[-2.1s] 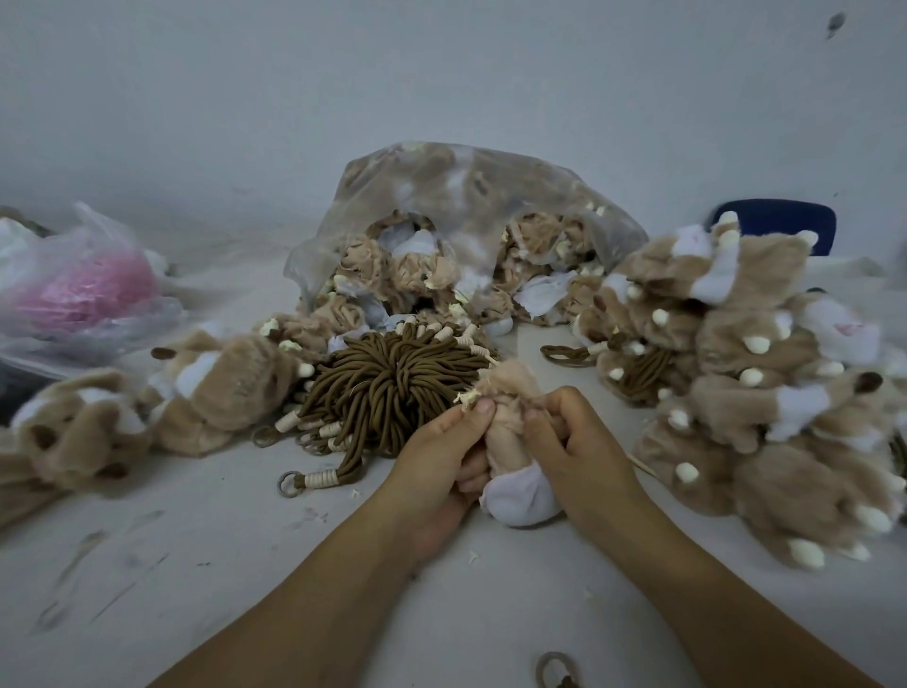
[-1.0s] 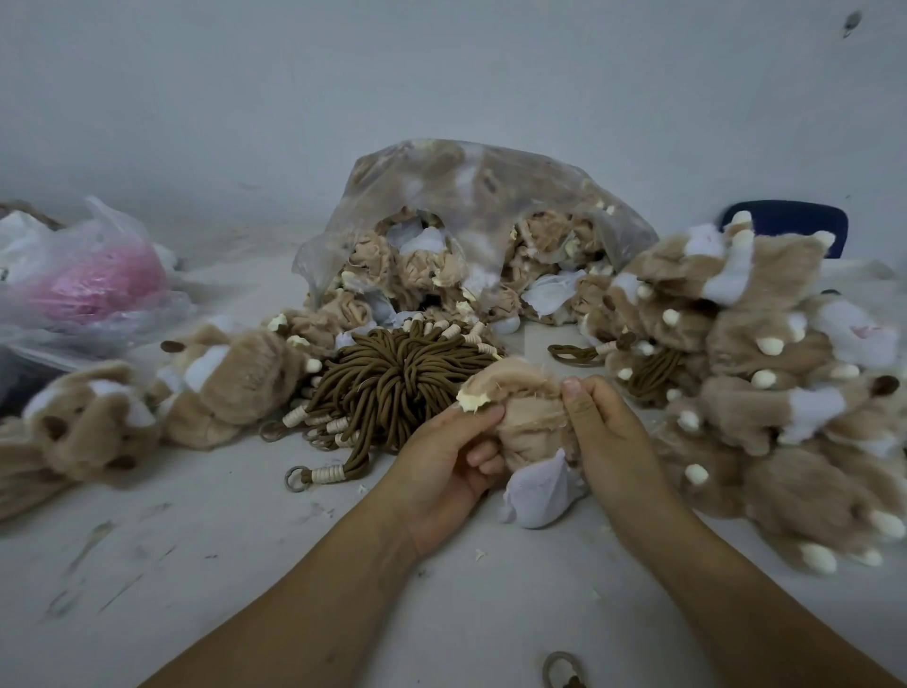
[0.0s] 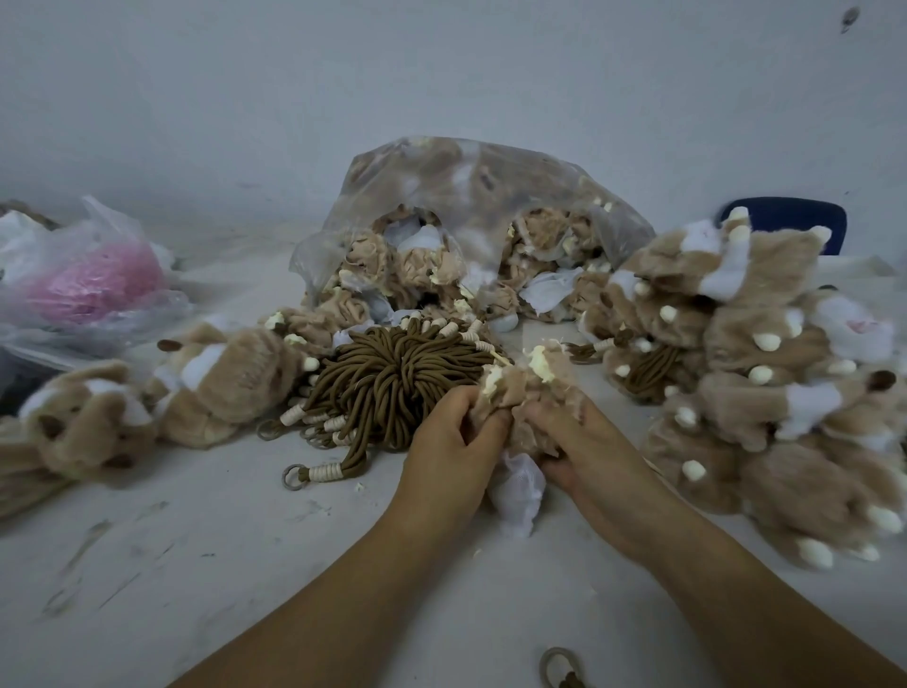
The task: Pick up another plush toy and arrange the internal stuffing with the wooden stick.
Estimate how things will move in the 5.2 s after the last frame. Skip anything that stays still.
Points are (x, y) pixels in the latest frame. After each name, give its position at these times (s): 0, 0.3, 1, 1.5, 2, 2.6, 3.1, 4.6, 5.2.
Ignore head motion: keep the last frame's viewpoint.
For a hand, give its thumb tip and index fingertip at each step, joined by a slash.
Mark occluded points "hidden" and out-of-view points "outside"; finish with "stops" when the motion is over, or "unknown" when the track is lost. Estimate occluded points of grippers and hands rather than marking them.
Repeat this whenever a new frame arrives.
tan and white plush toy: (522, 426) (521, 425) (515, 428) (523, 434) (525, 442) (517, 436) (501, 431) (514, 459) (511, 449)
left hand: (503, 406)/(510, 407) (492, 405)/(496, 406) (505, 415)/(492, 383) (527, 419)/(543, 424) (532, 403)/(552, 400) (497, 383)/(539, 388) (484, 375)/(510, 392) (516, 424)/(509, 409) (515, 429)/(496, 411)
right hand: (521, 404)/(500, 389) (541, 414)/(517, 408) (530, 412)/(535, 438) (545, 402)/(544, 423) (555, 392)/(564, 429) (549, 392)/(541, 414) (528, 389)/(537, 401) (521, 426)/(526, 434) (527, 428)/(561, 445)

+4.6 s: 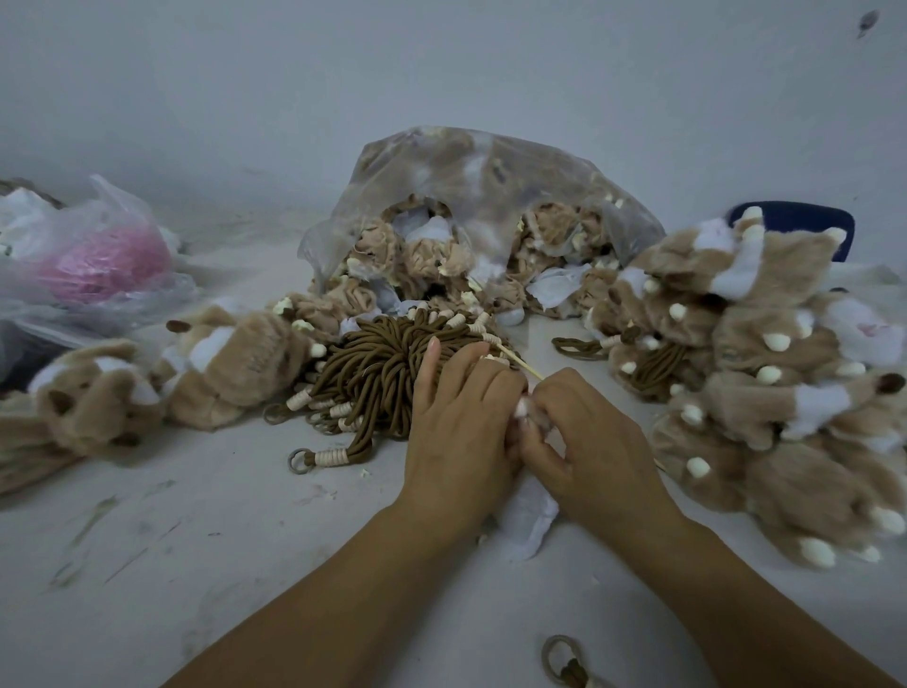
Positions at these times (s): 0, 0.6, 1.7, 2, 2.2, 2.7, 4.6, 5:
tan and white plush toy: (520, 447) (518, 437) (515, 421) (506, 414) (497, 421) (524, 421) (536, 430) (559, 445)
left hand: (523, 413)/(517, 399) (521, 418)/(503, 400) (509, 428)/(500, 395) (477, 447)/(467, 405) (487, 432)/(478, 410) (503, 420)/(522, 391) (497, 401)/(489, 411) (546, 433)/(546, 431)
right hand: (529, 414)/(533, 422) (535, 416)/(569, 434) (532, 407)/(571, 435) (553, 386)/(562, 380) (499, 438)/(494, 386) (532, 428)/(542, 433) (574, 401)/(559, 414) (566, 413)/(557, 413)

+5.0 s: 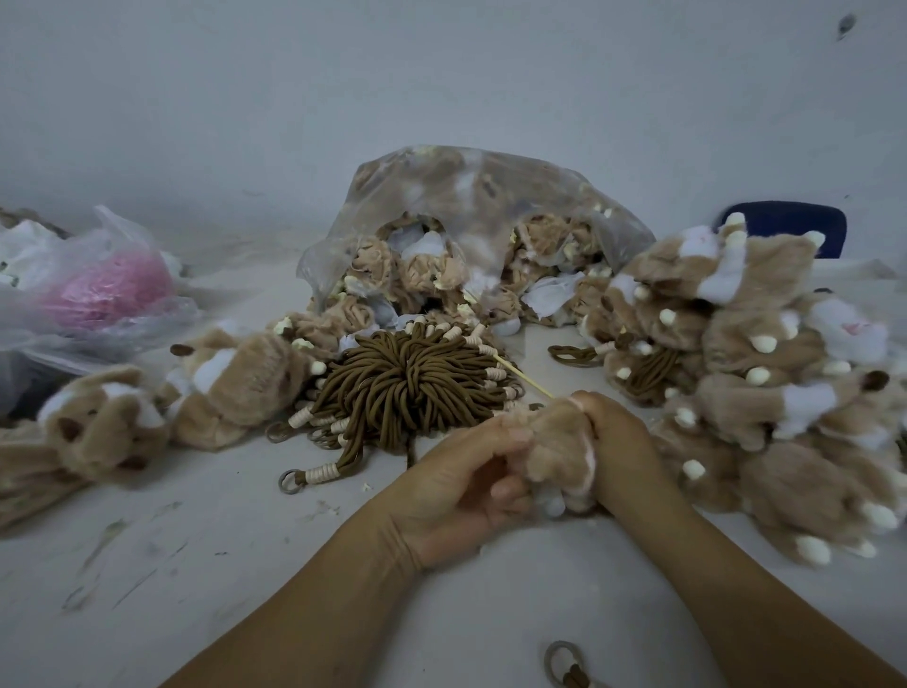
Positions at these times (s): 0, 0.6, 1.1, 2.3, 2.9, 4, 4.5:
tan and white plush toy: (556, 454) (537, 426) (526, 423) (565, 399) (548, 400) (558, 419) (548, 410)
left hand: (540, 444)/(541, 441) (519, 417)/(528, 430) (514, 427)/(512, 407) (537, 452)/(535, 459) (489, 410)/(477, 444) (555, 451)/(540, 429) (503, 431)/(497, 414)
right hand: (563, 421)/(554, 421) (549, 434)/(530, 388) (543, 428)/(540, 414) (567, 395)/(545, 417) (528, 406)/(503, 390) (562, 419)/(537, 424) (561, 388)/(520, 392)

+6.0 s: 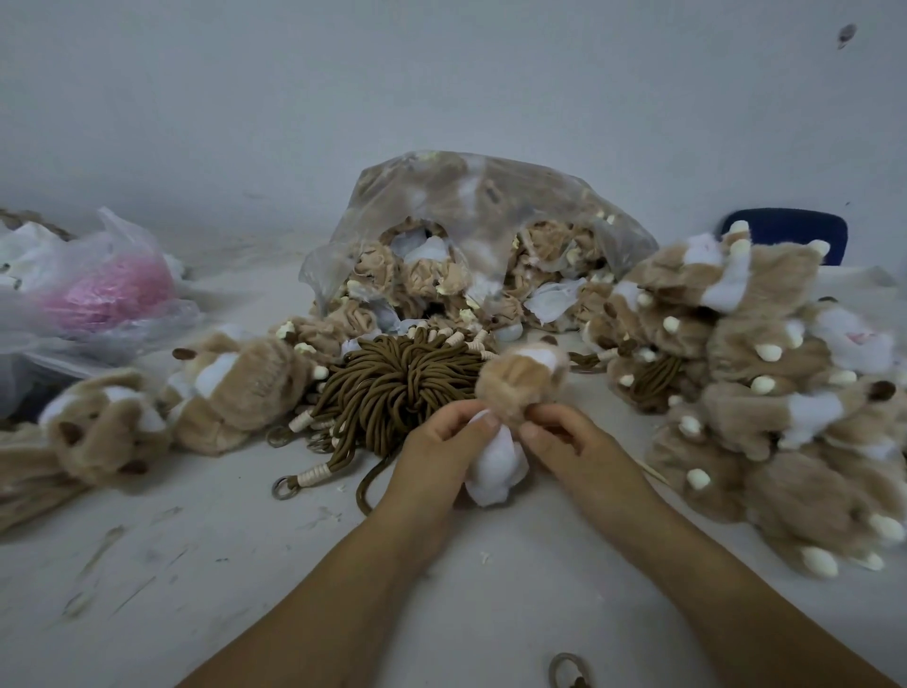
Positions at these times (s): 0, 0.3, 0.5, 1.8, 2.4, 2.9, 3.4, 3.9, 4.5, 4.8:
tan and white plush toy: (512, 416) (520, 435) (532, 439) (516, 435) (510, 442) (527, 440) (516, 442) (513, 425) (529, 431) (531, 433)
left hand: (496, 415)/(510, 408) (509, 419)/(523, 404) (525, 423)/(549, 417) (492, 431)/(491, 435) (504, 426)/(492, 423) (501, 406)/(518, 408) (509, 429)/(504, 430) (494, 402)/(502, 415) (519, 418)/(518, 423) (526, 416)/(528, 414)
right hand: (522, 425)/(516, 420) (520, 438)/(523, 445) (539, 426)/(535, 432) (502, 441)/(527, 452) (501, 446)/(534, 468) (534, 411)/(550, 446) (519, 430)/(543, 454) (490, 444)/(521, 421) (537, 414)/(552, 442) (551, 427)/(553, 442)

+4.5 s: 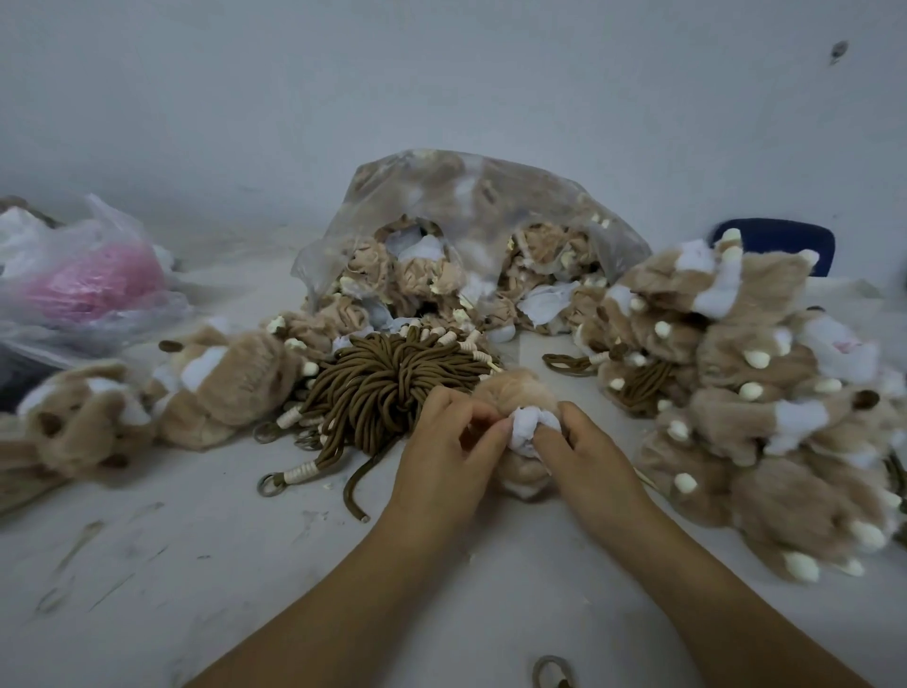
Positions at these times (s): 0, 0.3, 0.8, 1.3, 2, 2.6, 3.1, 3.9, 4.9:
tan and white plush toy: (520, 433) (522, 435) (527, 440) (525, 437) (536, 440) (509, 440) (531, 448) (525, 452) (516, 440)
left hand: (510, 419)/(509, 424) (517, 418)/(519, 415) (523, 430)/(522, 434) (516, 437)/(519, 439) (556, 436)/(537, 438) (496, 412)/(495, 428) (524, 429)/(517, 451) (523, 433)/(516, 441) (512, 406)/(504, 434)
right hand: (528, 415)/(542, 444) (542, 429)/(543, 444) (541, 424)/(523, 432) (544, 416)/(539, 427) (552, 410)/(554, 425) (504, 421)/(516, 446) (518, 426)/(543, 446) (521, 422)/(528, 447) (502, 433)/(521, 431)

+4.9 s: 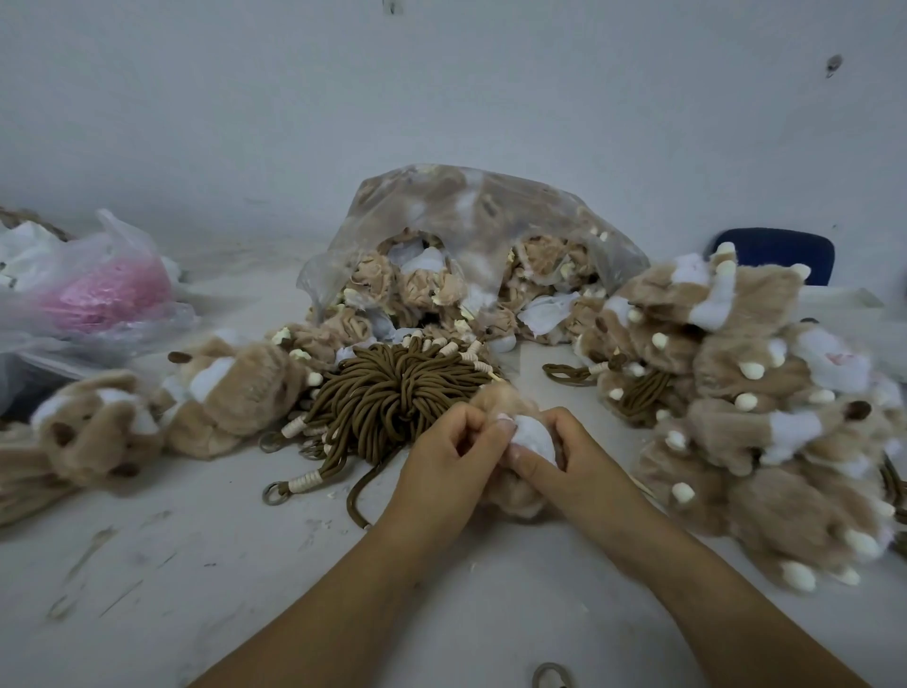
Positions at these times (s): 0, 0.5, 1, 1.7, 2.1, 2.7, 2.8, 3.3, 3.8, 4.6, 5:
tan and white plush toy: (516, 450) (532, 466) (528, 463) (529, 469) (535, 472) (538, 477) (541, 481) (555, 497) (535, 480) (526, 481) (528, 470)
left hand: (511, 416)/(503, 443) (528, 434)/(523, 448) (512, 423)/(513, 441) (524, 436)/(506, 450) (522, 444)/(513, 450) (528, 457)/(516, 466) (527, 456)/(512, 464) (540, 459)/(529, 470) (530, 434)/(516, 444) (515, 436)/(514, 448) (522, 431)/(507, 442)
right hand: (501, 443)/(521, 441) (530, 432)/(529, 439) (514, 434)/(528, 440) (530, 423)/(517, 432) (525, 431)/(521, 418) (529, 431)/(517, 437) (531, 425)/(502, 451) (524, 432)/(519, 447) (529, 435)/(524, 430) (513, 447)/(506, 451) (510, 447)/(527, 441)

